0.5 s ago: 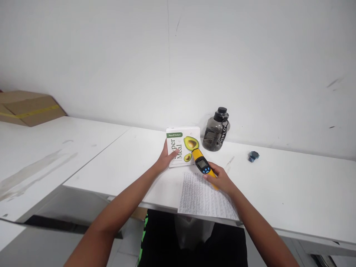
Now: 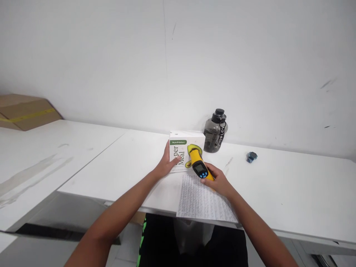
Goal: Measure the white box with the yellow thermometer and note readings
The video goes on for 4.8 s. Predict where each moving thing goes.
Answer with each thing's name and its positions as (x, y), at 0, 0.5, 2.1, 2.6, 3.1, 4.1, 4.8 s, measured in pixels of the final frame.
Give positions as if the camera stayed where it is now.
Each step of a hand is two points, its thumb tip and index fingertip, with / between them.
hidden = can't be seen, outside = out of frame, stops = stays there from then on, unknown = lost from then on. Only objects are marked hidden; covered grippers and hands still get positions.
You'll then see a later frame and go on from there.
white box with avocado print: (186, 151) (187, 152) hidden (166, 138) (168, 138) stops
yellow infrared thermometer: (200, 165) (201, 166) (224, 157) (225, 158) (224, 156) (226, 161) (226, 161)
blue ballpoint pen: (200, 166) (200, 166) (200, 166) (200, 166) (200, 166) (217, 174) (212, 170)
right hand: (200, 180)/(198, 163) (201, 180)/(199, 165) (217, 161)/(220, 153) (220, 164)/(228, 158) (215, 161)/(216, 156) (204, 165)/(202, 167) (201, 167)/(205, 175)

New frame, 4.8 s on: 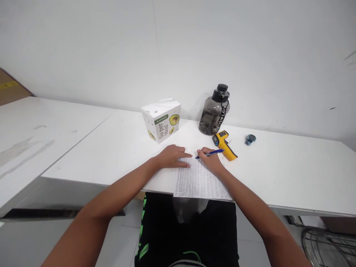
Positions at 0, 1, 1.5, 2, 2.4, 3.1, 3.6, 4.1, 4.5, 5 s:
white box with avocado print: (162, 121) (162, 121) (162, 121) (162, 121) (162, 121) (162, 121) (162, 118) (162, 119) (162, 125) (176, 134)
yellow infrared thermometer: (224, 145) (224, 145) (224, 145) (224, 145) (224, 145) (224, 145) (224, 145) (223, 139) (218, 143) (200, 152)
blue ballpoint pen: (210, 154) (209, 153) (209, 153) (210, 153) (212, 151) (207, 158) (196, 157) stops
left hand: (189, 167)/(191, 157) (189, 167)/(192, 156) (190, 167)/(192, 156) (190, 167)/(192, 156) (189, 158)/(190, 150) (172, 137)/(172, 136) (166, 130)/(141, 115) (166, 128)/(148, 117) (158, 124)/(146, 119) (167, 130)/(162, 124)
right hand: (198, 150)/(201, 158) (199, 150)/(202, 158) (199, 150)/(203, 158) (200, 150)/(204, 158) (201, 148)/(205, 157) (199, 152)/(196, 146) (199, 154)/(194, 149) (217, 144)/(225, 140) (212, 148)/(220, 148) (199, 162)/(197, 154)

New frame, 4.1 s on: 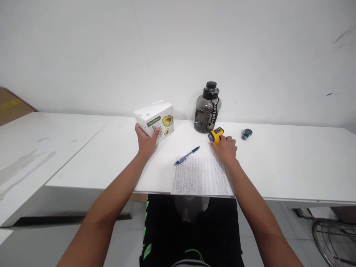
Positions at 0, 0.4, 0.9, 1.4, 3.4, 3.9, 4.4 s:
white box with avocado print: (155, 122) (154, 128) (168, 135) (173, 134) (154, 123) (155, 125) (154, 122)
yellow infrared thermometer: (217, 136) (213, 141) (192, 150) (190, 151) (204, 137) (208, 137) (209, 138)
left hand: (159, 130)/(142, 122) (150, 127)/(140, 123) (158, 133)/(154, 127) (165, 140)/(156, 127) (156, 130)/(138, 122) (157, 129)/(141, 123) (158, 130)/(137, 120)
right hand: (212, 142)/(220, 137) (207, 146)/(216, 145) (191, 161)/(190, 153) (188, 166)/(189, 153) (197, 147)/(202, 139) (199, 145)/(205, 138) (208, 148)/(212, 138)

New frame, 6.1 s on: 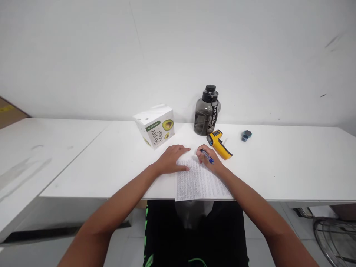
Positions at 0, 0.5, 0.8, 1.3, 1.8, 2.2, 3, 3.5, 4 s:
left hand: (190, 171)/(190, 150) (189, 172)/(190, 151) (189, 172)/(190, 152) (189, 172)/(191, 156) (189, 172)/(192, 161) (189, 171)/(191, 162) (188, 171)/(191, 161) (188, 171)/(191, 162) (183, 157)/(182, 152)
right hand: (196, 151)/(196, 155) (197, 153)/(198, 158) (196, 152)/(200, 160) (196, 153)/(198, 159) (195, 152)/(198, 160) (196, 153)/(198, 160) (196, 152)/(200, 160) (197, 151)/(200, 159) (199, 150)/(204, 158)

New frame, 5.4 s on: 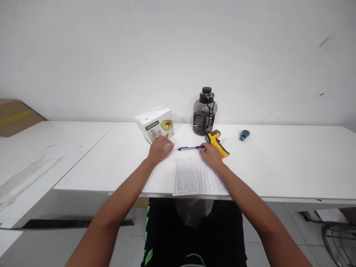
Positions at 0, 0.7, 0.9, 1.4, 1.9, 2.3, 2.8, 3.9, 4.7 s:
white box with avocado print: (155, 125) (155, 125) (155, 125) (155, 125) (155, 125) (155, 125) (155, 125) (167, 133) (171, 136)
yellow infrared thermometer: (216, 143) (214, 139) (214, 139) (214, 139) (214, 138) (214, 138) (214, 139) (191, 149) (188, 151)
left hand: (173, 144)/(172, 144) (176, 148)/(178, 148) (176, 148)/(176, 148) (176, 148)/(175, 149) (174, 149)/(175, 149) (173, 148)/(174, 148) (174, 148)/(175, 147) (165, 140)/(158, 135) (168, 144)/(161, 137)
right hand: (201, 149)/(199, 146) (212, 145)/(216, 140) (212, 145)/(216, 140) (212, 145)/(216, 140) (212, 145)/(216, 140) (212, 145)/(216, 139) (211, 145)/(219, 142) (191, 160)/(190, 149) (189, 163)/(188, 150)

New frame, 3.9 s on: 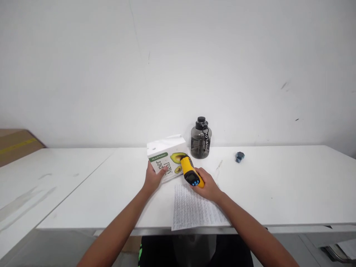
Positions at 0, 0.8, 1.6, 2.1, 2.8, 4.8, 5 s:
white box with avocado print: (168, 158) (171, 160) (172, 161) (173, 160) (174, 160) (154, 153) (153, 153)
yellow infrared thermometer: (191, 173) (188, 175) (188, 175) (189, 175) (189, 174) (208, 158) (209, 158)
left hand: (166, 165)/(159, 160) (168, 169)/(162, 162) (168, 169)/(162, 161) (169, 169)/(161, 161) (169, 169)/(161, 159) (158, 158)/(144, 155) unknown
right hand: (191, 185)/(190, 173) (190, 188)/(188, 174) (191, 188)/(189, 174) (193, 188)/(190, 173) (195, 187)/(191, 171) (204, 163)/(207, 159) (205, 164)/(212, 159)

